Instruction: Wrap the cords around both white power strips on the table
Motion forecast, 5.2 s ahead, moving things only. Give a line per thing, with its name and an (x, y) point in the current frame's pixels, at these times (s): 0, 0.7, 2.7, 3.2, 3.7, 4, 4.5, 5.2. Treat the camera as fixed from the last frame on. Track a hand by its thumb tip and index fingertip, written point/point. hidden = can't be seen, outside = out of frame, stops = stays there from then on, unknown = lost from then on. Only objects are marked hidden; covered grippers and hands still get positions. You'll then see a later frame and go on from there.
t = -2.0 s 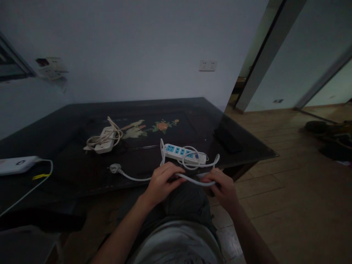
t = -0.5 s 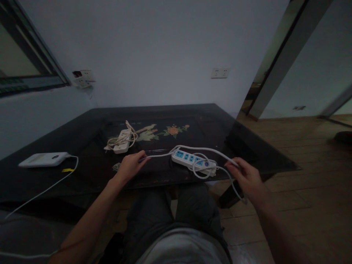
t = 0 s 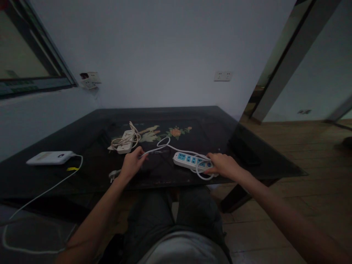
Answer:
white power strip with blue sockets and cord: (193, 161) (185, 156) (187, 154) (187, 154) (190, 155) stops
left hand: (148, 154)/(144, 157) (143, 147)/(137, 150) (85, 142)/(77, 142) (108, 168)/(109, 174) (124, 154)/(126, 148) (183, 167)/(184, 164) (197, 177)/(199, 161) (198, 195)/(198, 183)
right hand: (207, 171)/(208, 160) (200, 164)/(196, 151) unknown

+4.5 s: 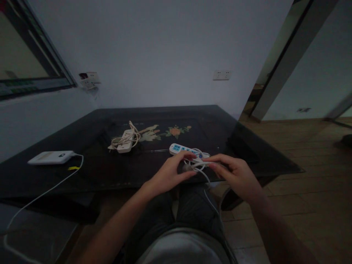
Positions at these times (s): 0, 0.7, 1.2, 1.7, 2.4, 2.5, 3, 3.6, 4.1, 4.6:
white power strip with blue sockets and cord: (188, 152) (190, 154) (190, 155) (191, 154) (189, 152) (188, 153) (191, 156) (187, 149) (182, 144) (182, 147)
left hand: (195, 174)/(197, 159) (197, 193)/(197, 181) (174, 156)/(176, 148) (183, 161)/(185, 149) (183, 163)/(178, 153) (183, 164)/(178, 155) (189, 171)/(183, 160) (183, 140)/(181, 138) (178, 138)/(172, 132) (173, 140)/(168, 140)
right hand: (209, 164)/(202, 163) (205, 183)/(202, 185) (215, 165)/(214, 166) (207, 168)/(205, 168) (200, 159)/(199, 159) (200, 158)/(198, 157) (201, 158)/(194, 154) (195, 143)/(190, 144) (180, 143)/(186, 133) (181, 148)/(184, 134)

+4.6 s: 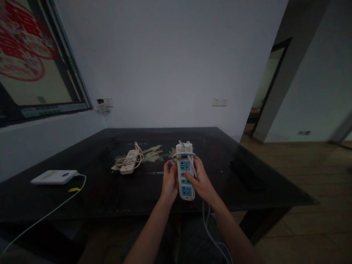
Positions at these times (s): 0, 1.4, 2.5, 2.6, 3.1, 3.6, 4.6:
white power strip with blue sockets and cord: (185, 171) (232, 149) (194, 150) (194, 152) (195, 156) (211, 154) (216, 160)
right hand: (185, 172)/(188, 158) (233, 145)/(230, 143) (195, 147)/(195, 144) (195, 148)/(193, 144) (195, 155)/(194, 151) (212, 152)/(210, 149) (217, 159)/(217, 154)

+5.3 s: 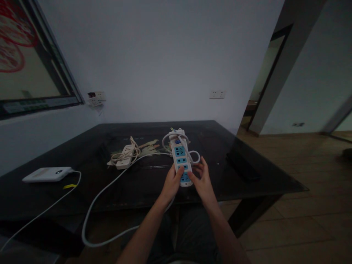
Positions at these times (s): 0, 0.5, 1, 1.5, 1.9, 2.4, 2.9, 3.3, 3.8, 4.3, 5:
white power strip with blue sockets and cord: (181, 157) (185, 164) (228, 159) (211, 166) (221, 165) (213, 163) (225, 161) (216, 145) (225, 130) (249, 151) (203, 161)
left hand: (184, 165)/(186, 162) (179, 167)/(186, 170) (139, 165)/(142, 169) (129, 140)/(133, 140) (164, 152)/(165, 154) (196, 172)/(199, 171) (157, 172)/(162, 177) (183, 211)/(186, 212) (178, 169)/(175, 176) (142, 158)/(135, 164) (167, 229)/(171, 226)
right hand: (188, 170)/(199, 157) (186, 180)/(187, 179) (224, 173)/(224, 177) (216, 181)/(217, 182) (227, 182)/(227, 181) (219, 180)/(220, 179) (226, 175)/(227, 176) (219, 156)/(216, 162) (238, 150)/(220, 156) (256, 166)/(243, 167) (205, 170)/(207, 170)

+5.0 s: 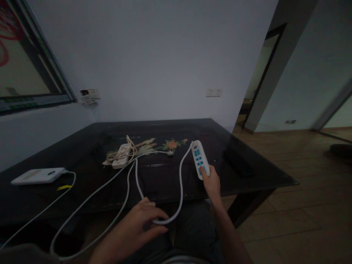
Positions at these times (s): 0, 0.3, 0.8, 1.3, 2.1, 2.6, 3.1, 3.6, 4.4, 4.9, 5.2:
white power strip with blue sockets and cord: (200, 159) (195, 162) (193, 165) (195, 170) (195, 167) (195, 167) (195, 167) (196, 167) (195, 165) (193, 171) (182, 181)
left hand: (164, 227)/(169, 224) (167, 223)/(169, 230) (165, 216)/(168, 221) (157, 197)/(163, 196) (139, 237)/(142, 247) (159, 246)/(164, 247) (192, 261)/(196, 256) (192, 199)/(196, 197) (191, 174)/(192, 166) (177, 171)/(178, 162) (155, 165)/(162, 162)
right hand: (202, 167)/(204, 168) (201, 167)/(203, 167) (198, 166)/(197, 162) (176, 149)/(175, 150) (198, 139)/(198, 139) (205, 148)/(205, 144) (198, 154)/(196, 147) (200, 155)/(197, 156) (195, 174)/(199, 167) (199, 181)/(198, 169) (197, 196)/(188, 180)

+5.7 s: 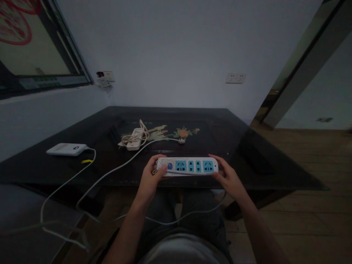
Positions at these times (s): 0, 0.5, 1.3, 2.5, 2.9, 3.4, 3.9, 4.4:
white power strip with blue sockets and cord: (187, 166) (184, 167) (191, 175) (189, 180) (189, 181) (184, 179) (209, 199) (199, 175)
left hand: (167, 165)/(164, 159) (169, 171)/(162, 163) (176, 193)/(175, 173) (188, 196)/(186, 184) (187, 194)/(185, 184) (182, 193)/(181, 185) (195, 221)/(192, 202) (190, 198)/(187, 181)
right hand: (210, 171)/(209, 157) (207, 171)/(210, 157) (209, 173)/(210, 160) (204, 174)/(202, 155) (204, 175)/(202, 156) (220, 168)/(221, 170) (201, 162)/(202, 163) (201, 176)/(201, 178)

